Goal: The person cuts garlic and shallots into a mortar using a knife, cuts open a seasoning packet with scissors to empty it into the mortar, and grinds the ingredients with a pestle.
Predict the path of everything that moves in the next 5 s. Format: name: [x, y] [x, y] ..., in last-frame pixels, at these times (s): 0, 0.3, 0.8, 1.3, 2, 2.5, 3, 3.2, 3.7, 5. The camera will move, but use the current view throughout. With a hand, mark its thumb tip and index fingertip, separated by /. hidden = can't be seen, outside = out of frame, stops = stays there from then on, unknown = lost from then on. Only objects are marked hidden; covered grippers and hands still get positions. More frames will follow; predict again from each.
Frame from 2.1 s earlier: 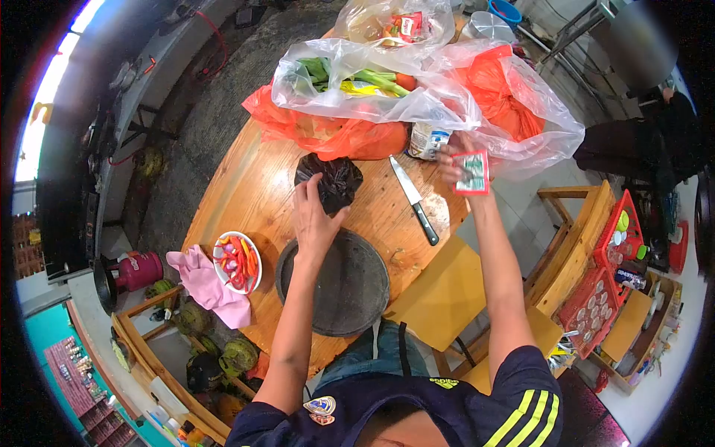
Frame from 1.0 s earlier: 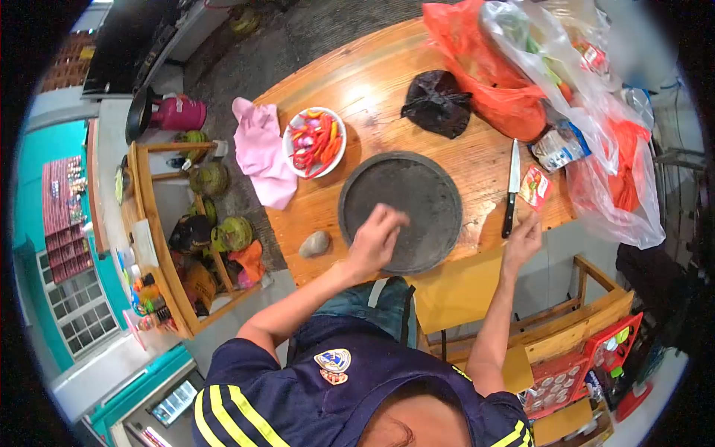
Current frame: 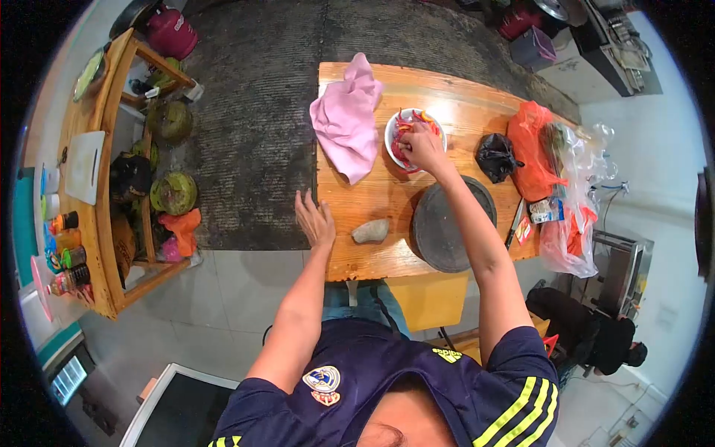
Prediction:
peeled white garlic clove: hidden hidden hidden [406, 145] [397, 203] [389, 251] [385, 249] [380, 241] [404, 227] [467, 210]
left hand: [323, 202]/[308, 190] [324, 201]/[313, 192] [325, 201]/[315, 195] [325, 201]/[315, 197] [328, 200]/[314, 189] [395, 248]/[394, 237] [399, 251]/[393, 246] [391, 242]/[385, 237] [417, 231]/[413, 224] [420, 146]/[421, 136]
right hand: [403, 145]/[403, 143] [407, 150]/[414, 148] [408, 144]/[407, 130] [410, 141]/[411, 129] [428, 139]/[427, 131] [405, 252]/[402, 248] [451, 254]/[470, 240] [428, 270]/[433, 244] [487, 247]/[486, 252] [497, 234]/[498, 231]

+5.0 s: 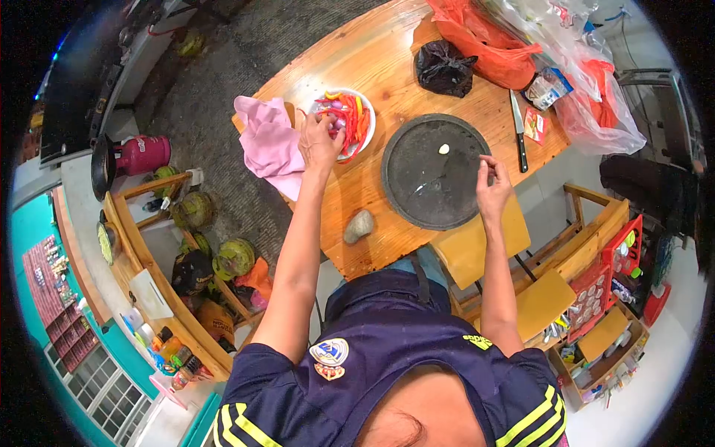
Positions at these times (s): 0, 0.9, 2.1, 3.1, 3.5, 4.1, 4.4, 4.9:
black-handled kitchen knife: [520, 131] [523, 136] [436, 190] [434, 186] [436, 182] [438, 180] [438, 180] [445, 184]
peeled purple shallot: [333, 131] [388, 187] [429, 188] [426, 181] [429, 184] [430, 177] [431, 179] [435, 188]
left hand: [341, 129]/[333, 121] [400, 190]/[396, 182] [432, 190]/[432, 186] [428, 183]/[427, 177] [431, 186]/[430, 182] [430, 179]/[429, 171] [431, 181]/[430, 175] [437, 191]/[434, 184]
right hand: [484, 163]/[483, 159] [521, 144]/[531, 136] [443, 202]/[437, 186] [440, 195]/[433, 182] [441, 189]/[436, 192] [444, 192]/[439, 177] [445, 192]/[439, 179] [450, 183]/[442, 176]

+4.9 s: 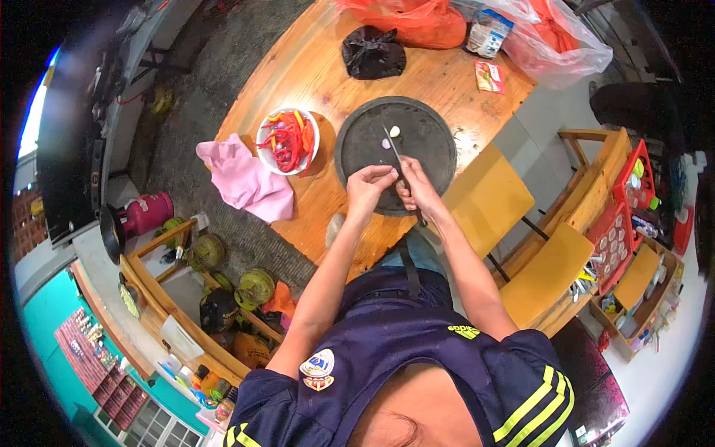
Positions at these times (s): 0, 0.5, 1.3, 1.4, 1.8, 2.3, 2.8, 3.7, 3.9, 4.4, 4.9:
black-handled kitchen knife: [401, 167] [404, 173] [402, 169] [402, 169] [406, 169] [406, 169] [406, 170] [416, 161] [418, 161] [415, 165] [395, 163]
peeled purple shallot: [394, 173] [388, 155] stops
peeled purple shallot: hidden hidden hidden hidden hidden hidden [278, 131] [276, 136] [266, 139] [282, 145] [379, 162]
left hand: [394, 176]/[391, 169] [287, 146]/[286, 142] [291, 138]/[281, 132] [290, 139]/[281, 132] [284, 139]/[278, 133] [283, 133]/[278, 123] [284, 134]/[283, 129] [274, 140]/[266, 138] [267, 141]/[260, 139] [287, 146]/[278, 141] [378, 162]/[375, 156]
right hand: [404, 164]/[398, 159] [408, 165]/[406, 165] [404, 169]/[406, 170] [404, 169]/[406, 170] [409, 169]/[411, 170] [408, 168]/[410, 170] [407, 167]/[409, 169] [411, 169]/[416, 162] [413, 167]/[418, 163] [419, 163]/[418, 158] [403, 173]/[397, 158]

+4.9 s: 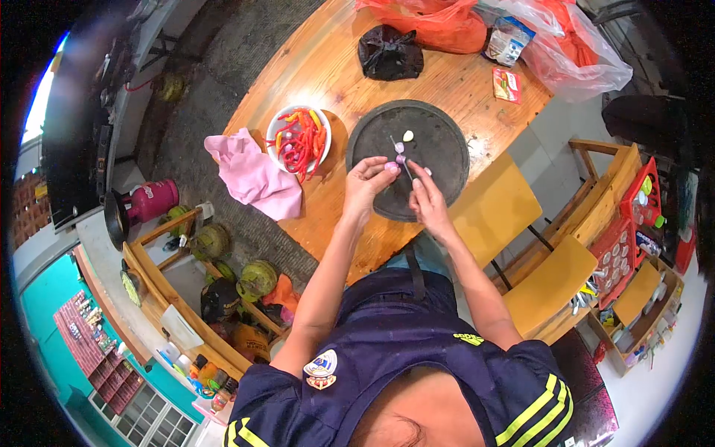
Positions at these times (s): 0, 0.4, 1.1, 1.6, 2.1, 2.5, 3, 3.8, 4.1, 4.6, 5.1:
black-handled kitchen knife: [408, 170] [405, 173] [408, 173] [404, 172] [402, 169] [401, 167] [403, 169] [407, 172] [409, 171] [420, 171] [430, 174]
peeled purple shallot: [391, 168] [397, 170] [405, 177] [402, 170] [401, 173] [403, 172] [401, 165] [406, 174] [408, 180] [406, 181] [411, 167]
left hand: [391, 167]/[388, 161] [397, 172]/[397, 170] [405, 179]/[405, 176] [398, 174]/[399, 169] [400, 176]/[401, 171] [398, 178]/[399, 174] [393, 168]/[395, 161] [402, 177]/[401, 173] [404, 184]/[402, 179] [392, 180]/[394, 172] [297, 125]/[295, 108]
right hand: [415, 181]/[409, 164] [413, 185]/[404, 168] [414, 178]/[411, 183] [409, 181]/[401, 175] [407, 173]/[407, 181] [405, 171]/[406, 182] [409, 176]/[400, 168] [408, 173]/[408, 179] [407, 168]/[406, 182] [409, 170]/[410, 159] [416, 175]/[423, 168]

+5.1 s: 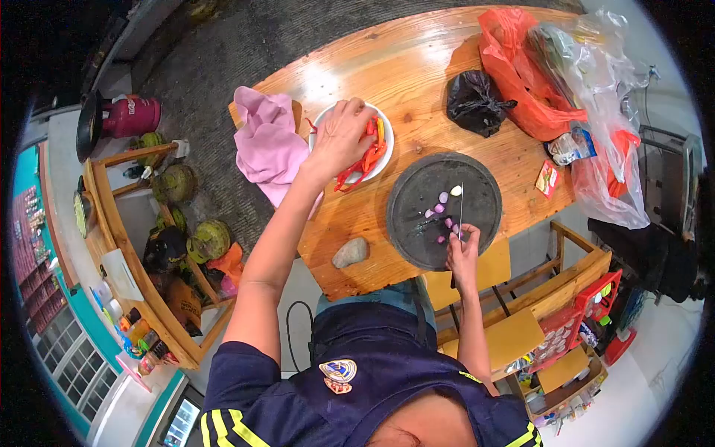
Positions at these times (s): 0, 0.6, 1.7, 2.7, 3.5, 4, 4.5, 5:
black-handled kitchen knife: [459, 234] [477, 220] [443, 170] stops
bunch of red and orange chilies: [365, 151] [365, 151] [354, 148] stops
left hand: [368, 133]/[375, 114] [345, 128]/[355, 113] [362, 170]/[347, 125] [365, 162]/[347, 131] [338, 145]/[333, 141] [347, 153]/[345, 137] [344, 148]/[338, 136] [348, 153]/[343, 137]
right hand: [452, 234]/[460, 228] [471, 235]/[483, 219] [376, 148]/[358, 128] [361, 147]/[348, 131] [375, 132]/[369, 115] [370, 152]/[368, 142] [371, 126]/[371, 121] [369, 133]/[368, 121]

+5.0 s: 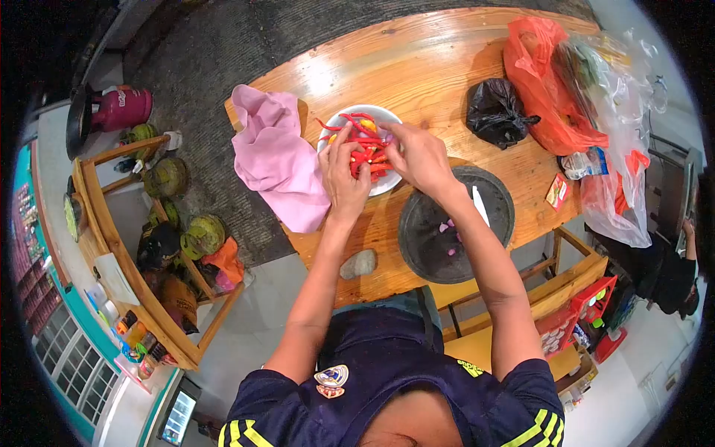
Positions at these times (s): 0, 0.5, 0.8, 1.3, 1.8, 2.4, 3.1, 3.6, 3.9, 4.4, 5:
black-handled kitchen knife: [481, 211] [481, 211] [481, 211] [481, 211] [481, 211] [481, 211] [481, 211] [481, 211] [529, 286] [513, 284] [502, 280]
peeled white garlic clove: [470, 205] [470, 205] [470, 205] [470, 205] [470, 205] [470, 205] [470, 205] [470, 205] [474, 208] [471, 235] [471, 235]
peeled white garlic clove: hidden hidden hidden [405, 144] [455, 206] [442, 238] [442, 238] [442, 238] [442, 238] [448, 242] [456, 246]
left hand: [361, 165]/[358, 148] [362, 163]/[361, 145] [361, 162]/[359, 148] [362, 163]/[358, 150] [365, 164]/[358, 152] [381, 151]/[367, 147] [445, 253]/[448, 247] [457, 225]/[469, 215] [464, 219]/[479, 210] [460, 236]/[467, 230] [473, 254]/[471, 251]
right hand: [388, 146]/[386, 132] [384, 158]/[375, 144] [379, 128]/[372, 117] [391, 142]/[394, 138] [449, 211]/[451, 210] [479, 236]/[478, 224] [466, 256]/[472, 247] [464, 262]/[468, 257] [494, 253]/[503, 241] [479, 263]/[491, 246] [475, 273]/[471, 258]

